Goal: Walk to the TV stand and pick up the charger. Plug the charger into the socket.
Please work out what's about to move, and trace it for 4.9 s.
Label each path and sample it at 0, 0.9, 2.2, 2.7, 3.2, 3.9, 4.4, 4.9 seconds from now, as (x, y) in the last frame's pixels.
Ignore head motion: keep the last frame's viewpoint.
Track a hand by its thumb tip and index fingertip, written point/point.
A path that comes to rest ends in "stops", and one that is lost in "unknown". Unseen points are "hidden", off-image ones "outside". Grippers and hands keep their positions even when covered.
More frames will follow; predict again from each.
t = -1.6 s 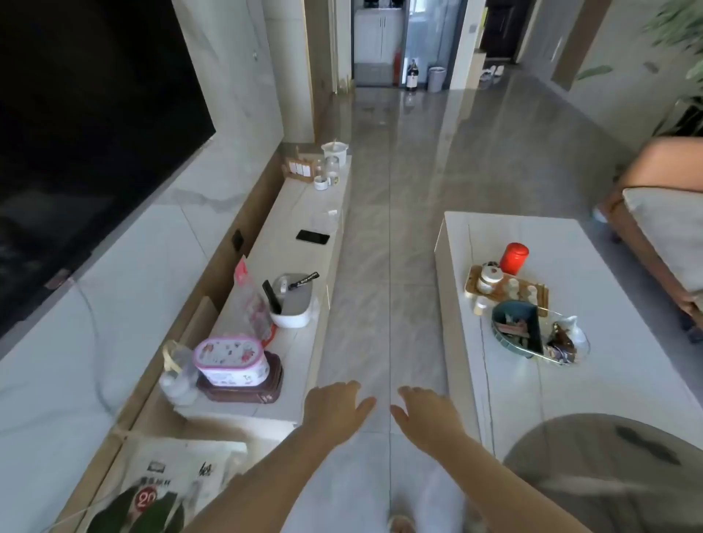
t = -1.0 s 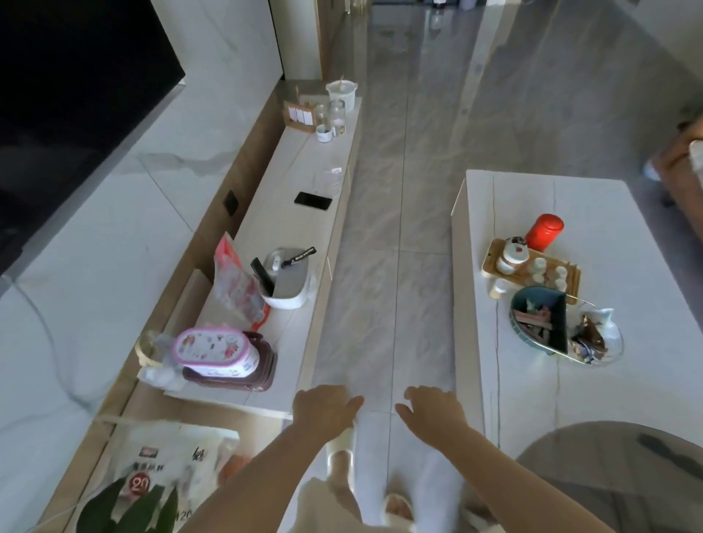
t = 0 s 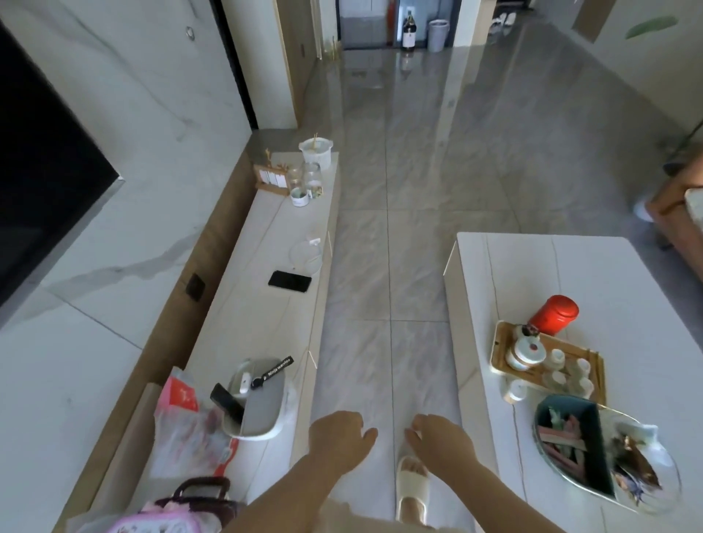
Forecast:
white charger with cable: (313, 243) (313, 243) (313, 243) (313, 243) (313, 243) (313, 240) (304, 244) (238, 255)
left hand: (375, 425)/(359, 425) (383, 292)/(371, 304) (340, 206)/(341, 218) (306, 220)/(308, 230) (296, 219)/(302, 225) (291, 238)/(292, 242) (282, 246)/(284, 248) (238, 247)/(244, 247)
right hand: (409, 424)/(415, 433) (416, 286)/(426, 295) (354, 197)/(366, 193) (321, 196)/(330, 195) (308, 194)/(312, 187) (301, 228)/(309, 228) (299, 239)/(300, 233) (230, 242)/(228, 245)

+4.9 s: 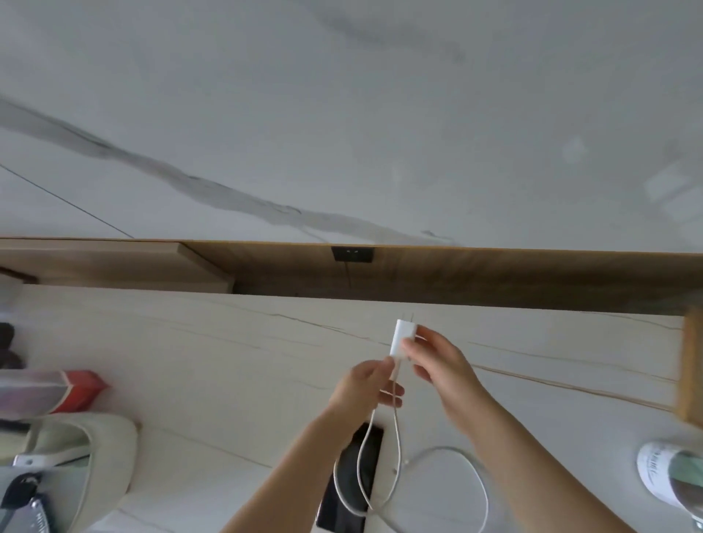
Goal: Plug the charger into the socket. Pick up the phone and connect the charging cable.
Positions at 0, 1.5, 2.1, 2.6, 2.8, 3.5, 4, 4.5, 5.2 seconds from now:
white charger with cable: (403, 339) (348, 267) (352, 266) (350, 264) (350, 264) (348, 260) (340, 264) (349, 259) (349, 261)
left hand: (392, 359)/(399, 369) (333, 319)/(333, 323) (340, 318)/(341, 315) (342, 318)/(344, 315) (341, 318)/(345, 314) (332, 332)/(338, 329) (308, 397)/(313, 393) (316, 420)/(331, 382) (362, 457)/(334, 428)
right hand: (400, 337)/(400, 325) (342, 269)/(346, 267) (347, 266)/(350, 265) (349, 258)/(348, 263) (350, 255)/(347, 263) (340, 292)/(346, 277) (408, 389)/(407, 381) (426, 429)/(427, 423) (416, 429)/(416, 409)

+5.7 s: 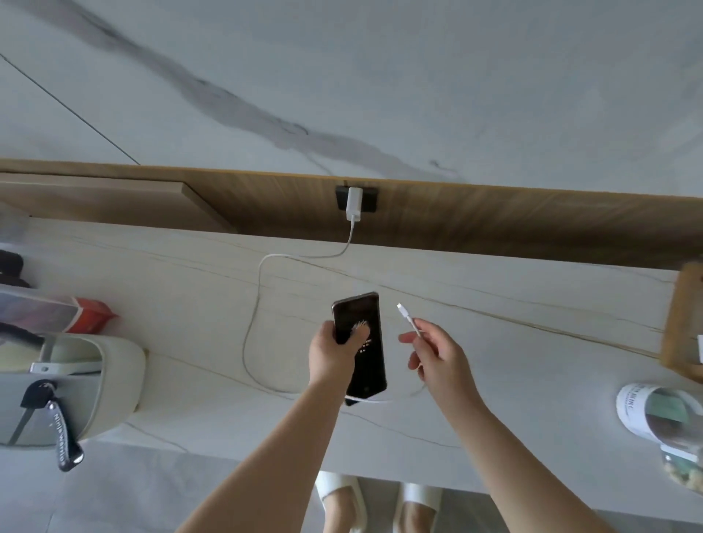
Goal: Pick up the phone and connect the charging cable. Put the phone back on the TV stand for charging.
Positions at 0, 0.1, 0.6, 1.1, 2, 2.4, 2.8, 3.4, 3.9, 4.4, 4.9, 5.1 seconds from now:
black smartphone: (360, 347) (358, 326) (347, 312) (343, 227) hidden hidden hidden hidden hidden hidden hidden hidden
white charger with cable: (354, 204) (354, 202) (347, 105) hidden hidden hidden hidden hidden hidden hidden hidden hidden
left hand: (364, 325)/(354, 332) (357, 299)/(349, 307) (285, 279)/(351, 295) unknown

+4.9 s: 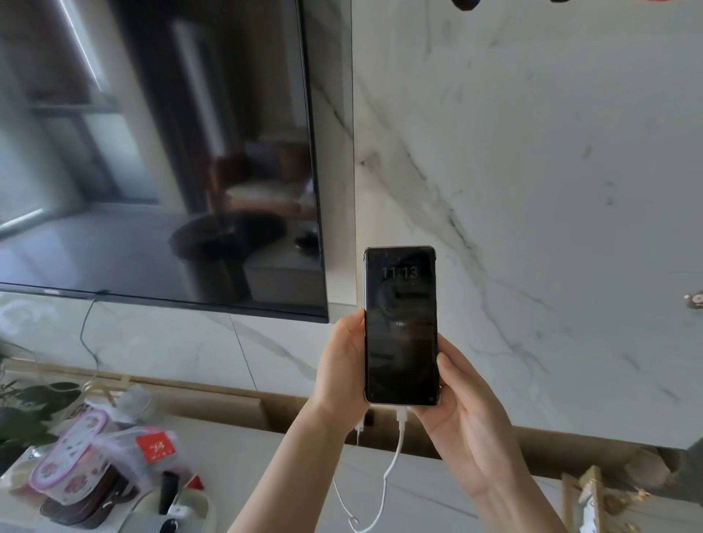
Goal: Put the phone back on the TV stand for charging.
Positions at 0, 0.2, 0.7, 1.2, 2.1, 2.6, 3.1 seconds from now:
black smartphone: (402, 326) (409, 328) (419, 371) (401, 449) (375, 523) (388, 523) (393, 522)
left hand: (361, 314)/(399, 318) (375, 318)/(406, 319) (391, 364)/(404, 358) (381, 456)/(387, 434) (354, 532)/(364, 513) (370, 530)/(379, 516) outside/(384, 524)
right hand: (434, 352)/(410, 323) (443, 355)/(418, 326) (449, 394)/(430, 364) (426, 465)/(414, 442) outside/(380, 527) (398, 531)/(394, 529) (402, 532)/(400, 530)

